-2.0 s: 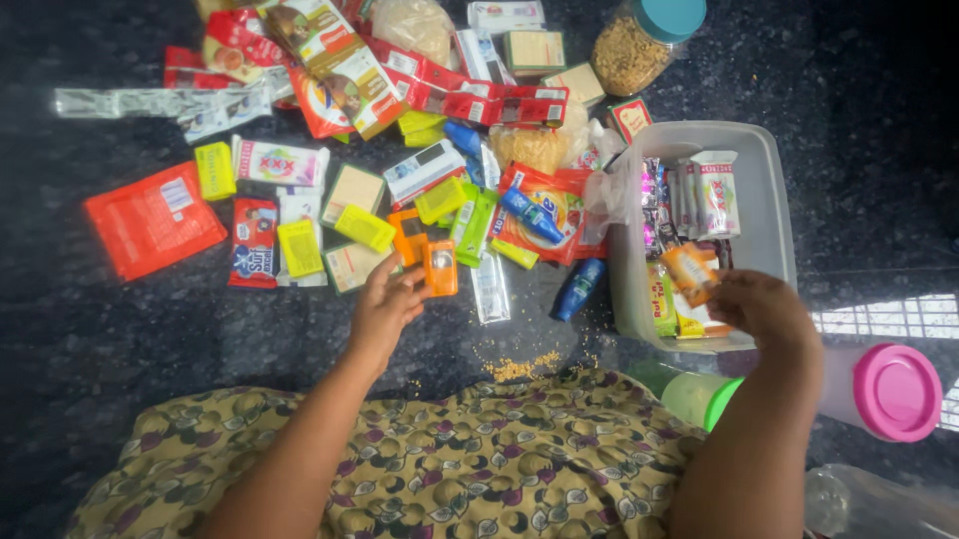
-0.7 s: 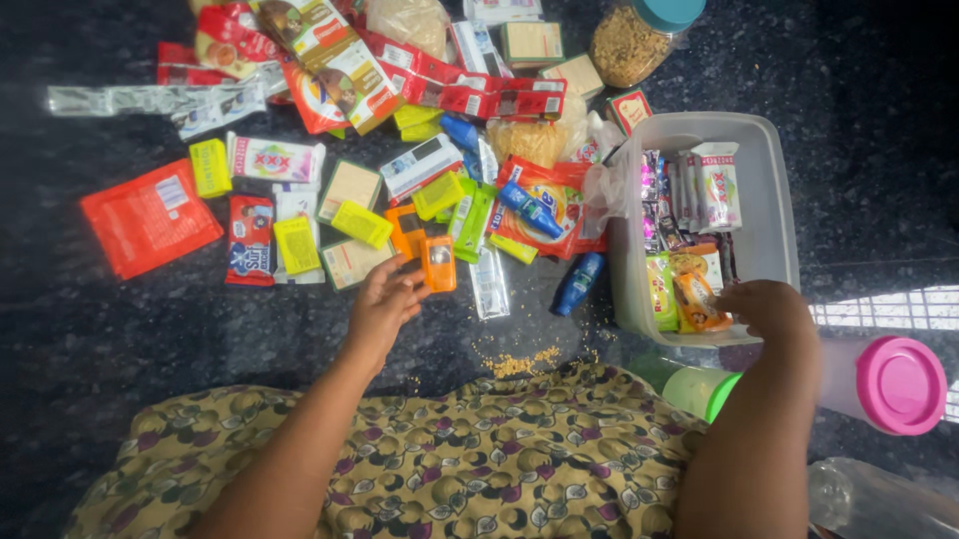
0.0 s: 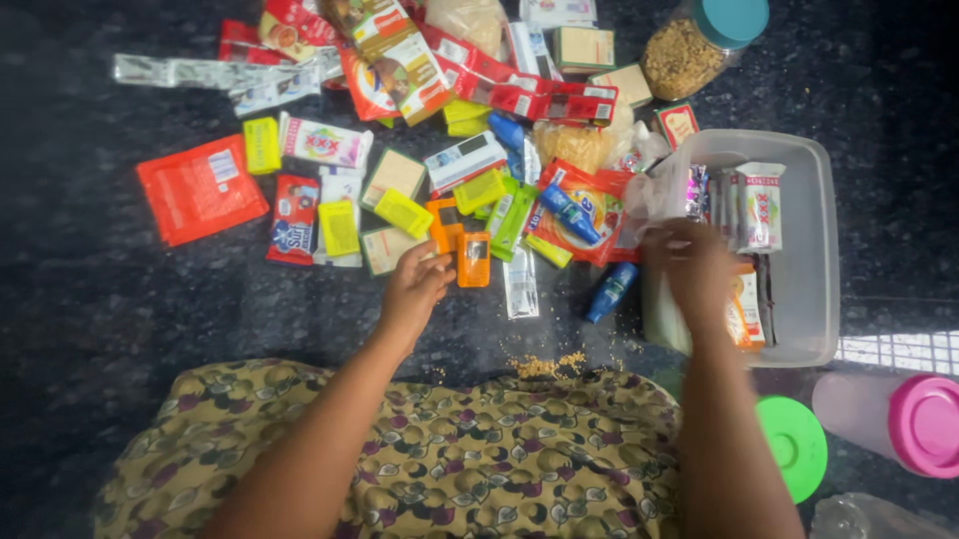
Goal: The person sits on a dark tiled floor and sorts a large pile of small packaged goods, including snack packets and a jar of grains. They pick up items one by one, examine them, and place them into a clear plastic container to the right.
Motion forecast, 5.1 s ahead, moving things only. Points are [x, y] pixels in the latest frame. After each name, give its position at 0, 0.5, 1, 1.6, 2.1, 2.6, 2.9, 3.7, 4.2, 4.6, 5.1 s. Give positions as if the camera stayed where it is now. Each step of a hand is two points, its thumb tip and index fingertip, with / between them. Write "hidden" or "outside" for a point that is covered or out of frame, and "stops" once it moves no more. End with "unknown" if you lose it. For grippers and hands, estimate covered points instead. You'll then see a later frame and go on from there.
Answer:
orange Santoor soap bar: [474, 259] [468, 254] [528, 239] [686, 220] [735, 320] [754, 311] [758, 316] [749, 330] stops
orange Santoor soap bar: [444, 223] [444, 223] [444, 223] [444, 223] [444, 223] [444, 223] [444, 223] [444, 223] [444, 223] [437, 234] [448, 245]
left hand: [439, 266]/[434, 245] [436, 268]/[431, 248] [440, 267]/[436, 247] [451, 268]/[452, 254] [454, 271]/[453, 257] [452, 273]/[452, 258] [452, 273]/[453, 259] [439, 271]/[442, 257] [437, 270]/[426, 251] stops
right hand: [655, 240]/[666, 226] [455, 311]/[449, 259] [525, 258]/[535, 224] [701, 243]/[695, 220] [757, 328]/[759, 315] [754, 318]/[777, 304] [776, 321]/[785, 304] [782, 310]/[788, 285] [552, 229]/[536, 206] [440, 262]/[436, 208] [442, 274]/[437, 250]

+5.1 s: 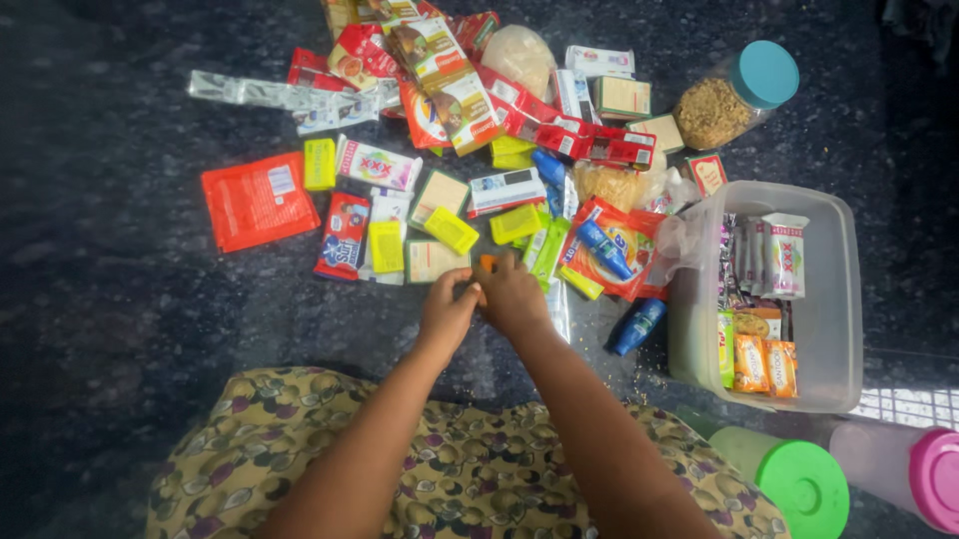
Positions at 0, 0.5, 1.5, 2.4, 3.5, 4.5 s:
orange Santoor soap bar: [487, 268] [508, 282] [787, 343] [754, 351] [752, 363] [752, 363]
left hand: [476, 288]/[467, 274] [511, 299]/[514, 285] [480, 289]/[481, 277] [478, 287]/[478, 272] [395, 247]/[368, 264] [357, 266]/[358, 264]
right hand: [484, 296]/[479, 272] [530, 269]/[512, 270] [804, 341]/[805, 336] [757, 341]/[768, 325] [412, 270]/[401, 238] [359, 270]/[378, 231]

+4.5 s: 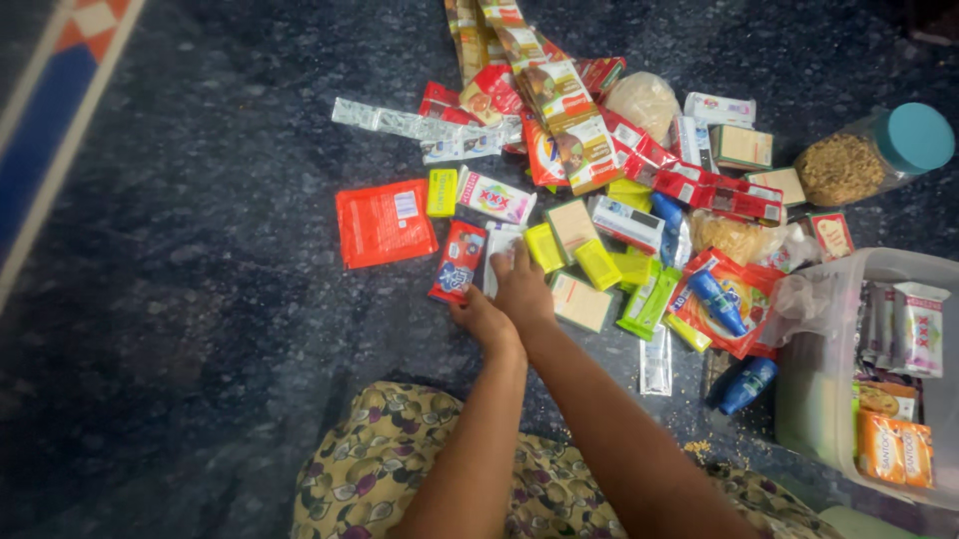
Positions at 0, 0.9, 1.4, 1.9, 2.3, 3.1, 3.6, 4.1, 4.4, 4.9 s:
white and pink XXX detergent bar: [501, 258] [634, 318] [715, 352] [715, 360] [702, 350] [690, 333] [681, 336] [671, 326] [677, 329] [938, 323]
left hand: [466, 287]/[461, 284] [570, 279]/[577, 274] [674, 337]/[662, 338] [665, 332]/[668, 348] [654, 323]/[645, 341] [639, 312]/[632, 315] [621, 309]/[621, 313] [625, 312]/[620, 302] [614, 307]/[608, 308] [577, 304]/[578, 294]
right hand: [473, 292]/[493, 256] [675, 342]/[643, 290] [792, 351]/[753, 337] [780, 351]/[770, 369] [767, 330]/[738, 348] [741, 328]/[714, 336] [747, 338]/[714, 332] [709, 338]/[692, 324] [711, 345]/[699, 331] [947, 346]/[933, 340]

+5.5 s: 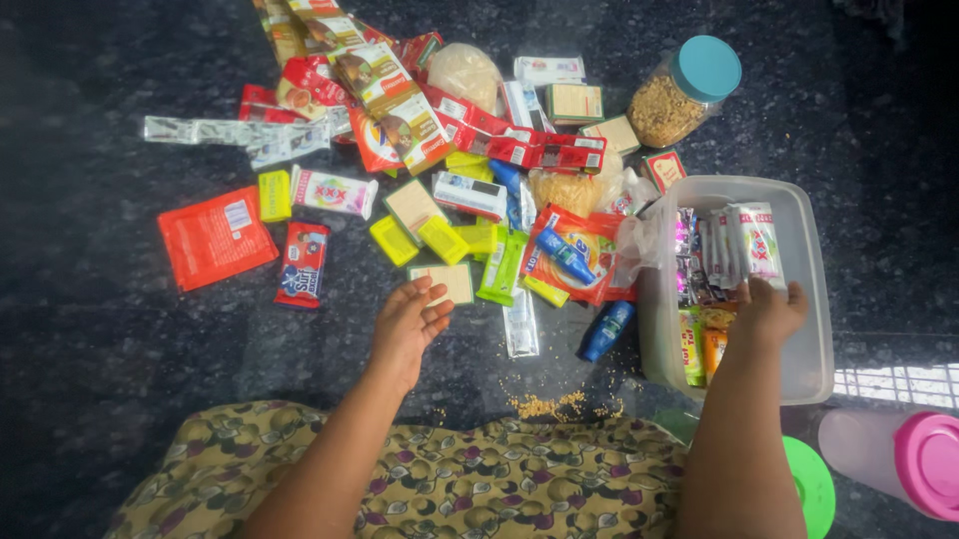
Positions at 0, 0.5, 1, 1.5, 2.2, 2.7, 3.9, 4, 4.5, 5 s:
red Surf Excel detergent bar: [469, 196] [469, 196] [469, 196] [454, 203] [517, 341] [502, 298] [505, 310] [506, 316] [486, 322] [491, 306]
left hand: [425, 292]/[429, 283] [419, 291]/[414, 279] [432, 292]/[418, 281] [432, 291]/[423, 282] [472, 304]/[478, 292] [457, 290]/[458, 286] [451, 293]/[453, 301] [451, 291]/[453, 304] [437, 283]/[444, 292] [445, 288]/[449, 296]
right hand: [756, 282]/[794, 279] [740, 267]/[773, 254] [502, 268]/[503, 234] [468, 232]/[483, 197] [560, 321]/[544, 324] [568, 299]/[568, 296] [578, 287]/[575, 288] [580, 285]/[574, 288] [533, 317]/[525, 296] [531, 322]/[524, 306]

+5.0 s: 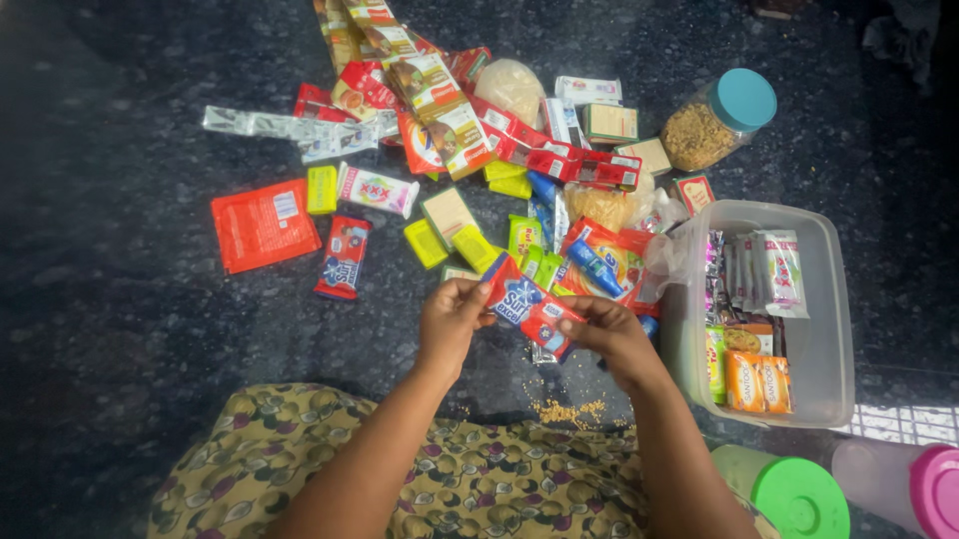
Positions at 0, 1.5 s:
red Surf Excel detergent bar: [530, 305] [731, 268]
right hand: [565, 325]/[558, 309] [736, 301]/[742, 293]

